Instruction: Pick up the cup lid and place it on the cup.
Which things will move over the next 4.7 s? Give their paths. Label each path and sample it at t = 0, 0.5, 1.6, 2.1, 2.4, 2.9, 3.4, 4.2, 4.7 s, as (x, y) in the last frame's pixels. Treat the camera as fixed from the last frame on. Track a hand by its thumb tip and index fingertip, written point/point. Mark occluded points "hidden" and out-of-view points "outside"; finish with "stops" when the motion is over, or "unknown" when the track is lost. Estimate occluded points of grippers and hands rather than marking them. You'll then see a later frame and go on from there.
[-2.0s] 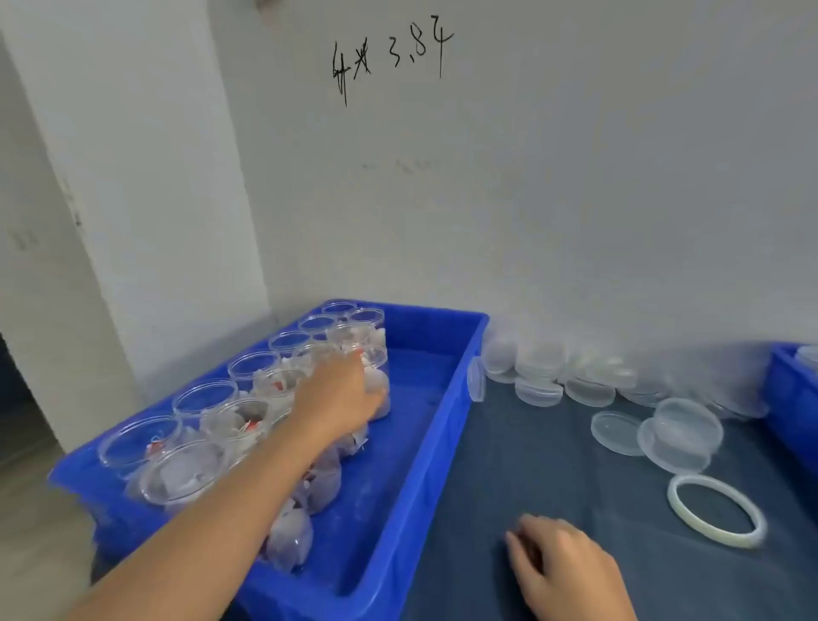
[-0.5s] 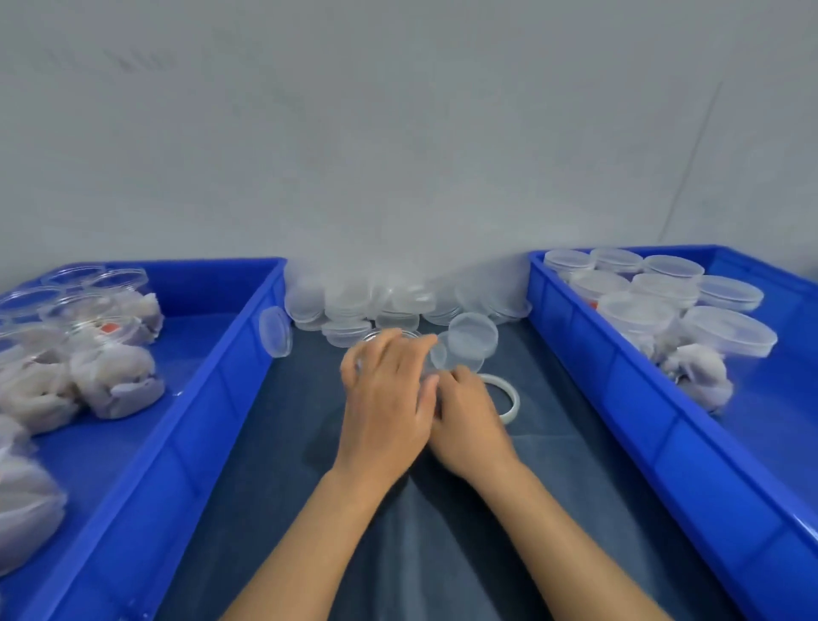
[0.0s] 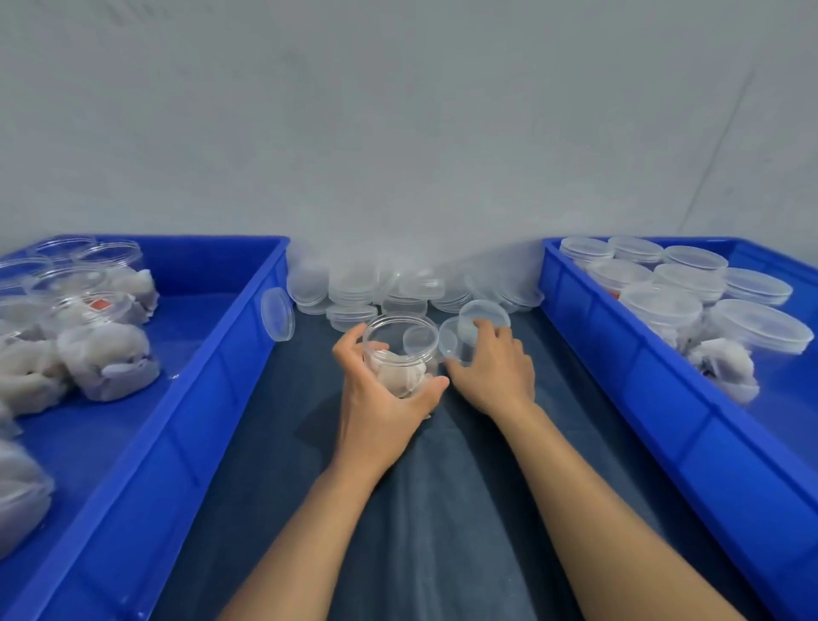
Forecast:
transparent plastic cup with white sachets: (401, 365) (395, 353) (426, 392) (411, 379) (420, 369) (434, 398) (417, 389) (418, 370) (421, 375)
translucent round cup lid: (483, 319) (450, 301) (431, 329) (421, 323) (439, 335) (438, 335) (412, 327) (418, 357) (421, 336)
left hand: (445, 386)/(370, 329) (433, 371)/(367, 305) (443, 374)/(425, 336) (439, 369)/(399, 323) (456, 385)/(412, 321) (439, 373)/(425, 347) (415, 353)/(406, 344) (472, 390)/(400, 333) (465, 405)/(390, 327)
right hand: (449, 356)/(477, 331) (446, 338)/(445, 254) (448, 351)/(407, 319) (436, 353)/(412, 318) (422, 330)/(410, 305) (421, 333)/(399, 322) (394, 303)/(418, 339) (375, 294)/(396, 322) (478, 416)/(495, 413)

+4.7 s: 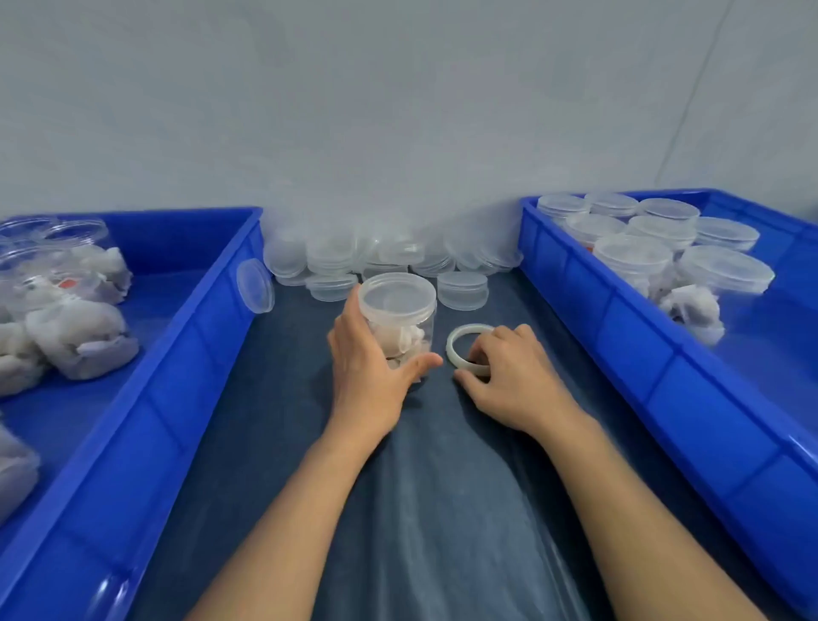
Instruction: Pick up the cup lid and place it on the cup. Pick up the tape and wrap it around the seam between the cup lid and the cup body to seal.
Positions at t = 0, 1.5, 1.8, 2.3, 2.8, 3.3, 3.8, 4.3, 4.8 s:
transparent plastic cup with white sachets: (400, 334) (375, 318) stops
translucent round cup lid: (397, 296) (371, 282) stops
roll of clear tape: (476, 348) (443, 315) (446, 312) (459, 310) (454, 310) (453, 308) (450, 303) (439, 299) (438, 289)
left hand: (443, 360)/(367, 289) (404, 307)/(413, 310) (404, 312)/(410, 316) (426, 318)/(414, 310) (413, 317)/(407, 320) (424, 323)/(399, 299) (395, 316)/(397, 324) (364, 317)/(366, 326) (361, 317)/(361, 322)
right hand: (458, 371)/(475, 368) (446, 342)/(448, 349) (447, 336)/(451, 342) (450, 327)/(458, 338) (442, 333)/(452, 340) (444, 327)/(453, 336) (437, 327)/(447, 331) (415, 306)/(429, 283) (413, 297)/(406, 272)

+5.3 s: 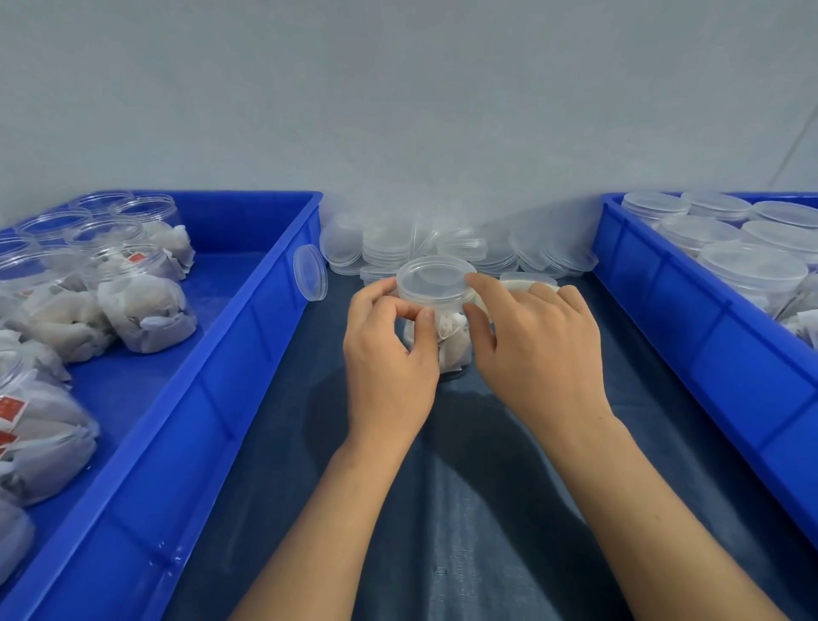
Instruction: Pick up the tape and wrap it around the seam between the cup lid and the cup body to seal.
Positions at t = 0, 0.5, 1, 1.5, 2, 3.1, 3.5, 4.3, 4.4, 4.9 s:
transparent plastic cup with white sachets: (438, 324) (437, 323) (434, 327) (430, 347) (441, 355) (448, 341) (445, 341) (451, 353) stops
translucent round cup lid: (436, 278) (437, 277) (435, 278) (433, 289) (451, 297) (463, 299) (459, 298) (465, 296) stops
roll of clear tape: (514, 298) (508, 301) (503, 310) (507, 323) (525, 322) (523, 343) (519, 342) (539, 329) stops
left hand: (421, 314)/(420, 318) (426, 306)/(403, 283) (435, 299)/(410, 289) (424, 293)/(402, 306) (439, 292)/(415, 304) (469, 340)/(425, 273) (482, 348)/(440, 295) (478, 328)/(427, 296) (475, 327)/(427, 297) (472, 323)/(437, 296)
right hand: (481, 298)/(480, 276) (486, 296)/(487, 280) (483, 301)/(482, 280) (497, 321)/(471, 282) (508, 309)/(499, 287) (494, 324)/(478, 291) (499, 316)/(480, 286) (520, 306)/(503, 293) (519, 306)/(502, 296) (512, 305)/(503, 297)

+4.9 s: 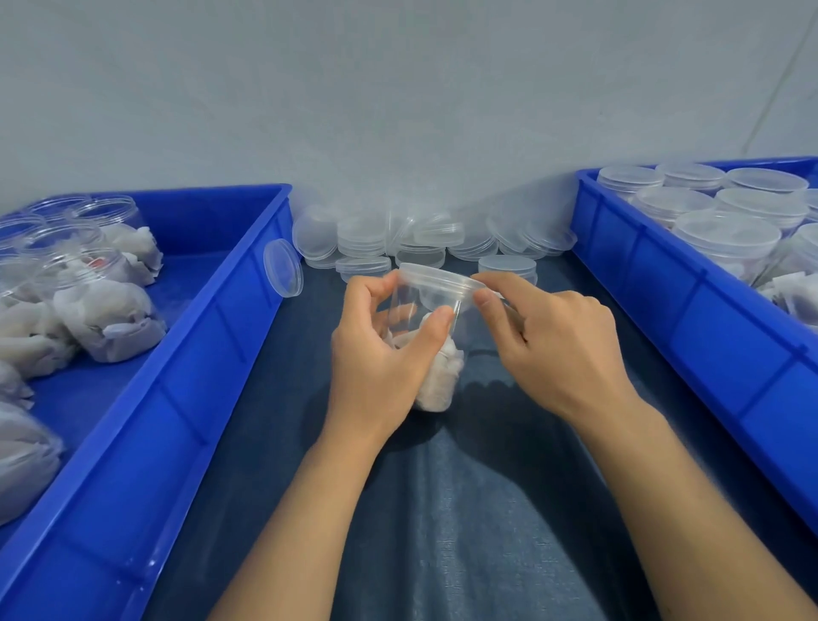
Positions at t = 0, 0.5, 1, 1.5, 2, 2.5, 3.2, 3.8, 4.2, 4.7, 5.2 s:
transparent plastic cup with white sachets: (428, 344) (414, 347) (419, 348) (428, 352) (420, 351) (416, 353) (415, 354) (412, 353) (426, 361) (426, 354) (422, 352)
translucent round cup lid: (440, 282) (422, 286) (432, 287) (437, 287) (426, 291) (420, 289) (422, 293) (418, 291) (430, 295) (432, 289) (431, 288)
roll of clear tape: (511, 314) (492, 319) (509, 318) (508, 318) (496, 319) (502, 315) (494, 319) (500, 313) (504, 318) (497, 316) (509, 310)
left hand: (444, 309)/(407, 283) (424, 288)/(389, 283) (415, 284)/(396, 286) (409, 283)/(407, 296) (444, 286)/(403, 296) (417, 285)/(399, 294) (414, 291)/(384, 264) (422, 288)/(393, 276) (413, 282)/(415, 292) (428, 284)/(410, 282) (432, 292)/(408, 282)
right hand: (484, 288)/(477, 280) (470, 310)/(452, 276) (493, 301)/(470, 286) (486, 295)/(469, 284) (482, 304)/(458, 282) (482, 298)/(467, 284) (468, 301)/(456, 289) (486, 304)/(467, 284) (485, 300)/(461, 283) (472, 300)/(463, 289) (490, 300)/(477, 283)

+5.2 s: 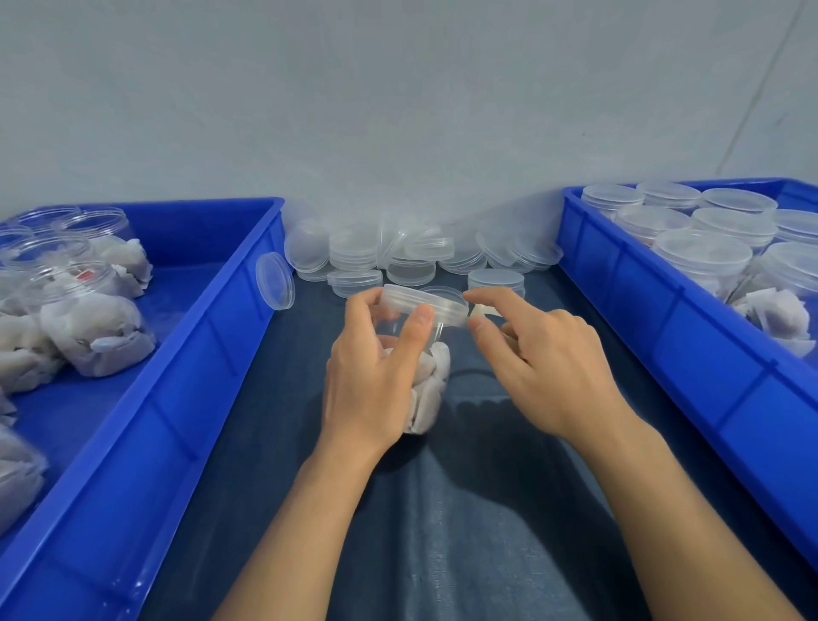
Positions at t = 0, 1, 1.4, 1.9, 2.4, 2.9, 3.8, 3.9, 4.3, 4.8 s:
roll of clear tape: (498, 325) (490, 331) (501, 327) (502, 331) (481, 335) (496, 330) (489, 340) (483, 339) (494, 331) (503, 336)
left hand: (424, 308)/(400, 297) (451, 321)/(394, 285) (440, 312)/(388, 286) (430, 316)/(409, 302) (437, 312)/(389, 276) (400, 298)/(391, 287) (424, 304)/(395, 278) (437, 312)/(393, 282) (403, 300)/(385, 288) (411, 304)/(395, 287)
right hand: (479, 316)/(467, 298) (477, 322)/(454, 295) (488, 318)/(469, 295) (480, 316)/(456, 299) (458, 326)/(442, 297) (475, 320)/(467, 286) (456, 322)/(448, 299) (453, 327)/(445, 292) (468, 323)/(463, 294) (474, 320)/(468, 300)

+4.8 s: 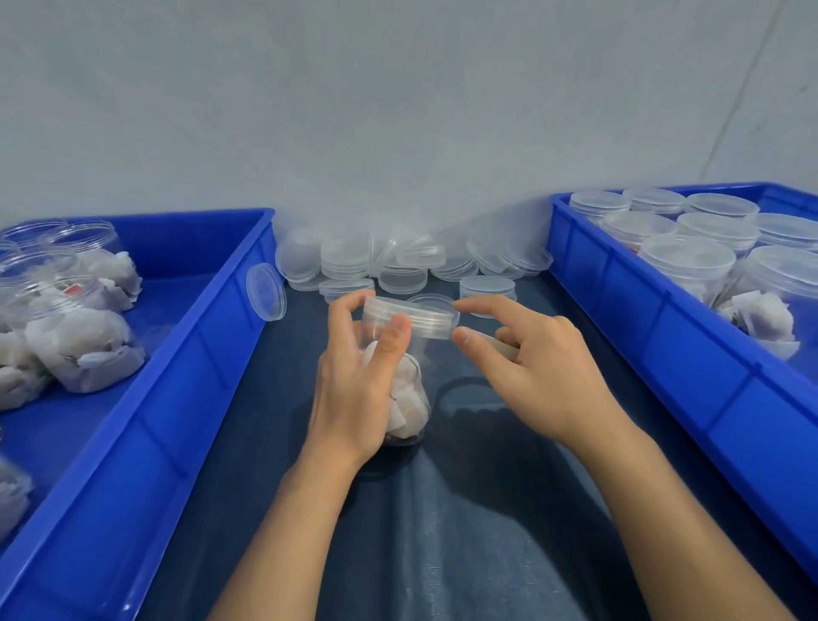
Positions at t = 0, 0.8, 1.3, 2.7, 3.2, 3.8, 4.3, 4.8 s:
transparent plastic cup with white sachets: (399, 376) (423, 387) (417, 387) (415, 389) (409, 390) (431, 397) (429, 381) (411, 380)
translucent round cup lid: (408, 315) (425, 319) (417, 320) (422, 324) (416, 325) (417, 325) (414, 302) (395, 314)
roll of clear tape: (493, 344) (495, 345) (506, 350) (493, 345) (494, 354) (499, 345) (484, 351) (482, 378)
left hand: (401, 314)/(385, 298) (411, 314)/(415, 318) (404, 300)/(410, 317) (459, 336)/(397, 291) (458, 338)/(393, 296) (425, 312)/(420, 324) (393, 290)/(431, 318) (405, 314)/(380, 297)
right hand: (464, 329)/(458, 309) (455, 326)/(447, 315) (475, 330)/(454, 304) (468, 339)/(520, 379) (469, 346)/(524, 375) (503, 335)/(552, 361) (473, 350)/(508, 382) (459, 378)/(469, 390)

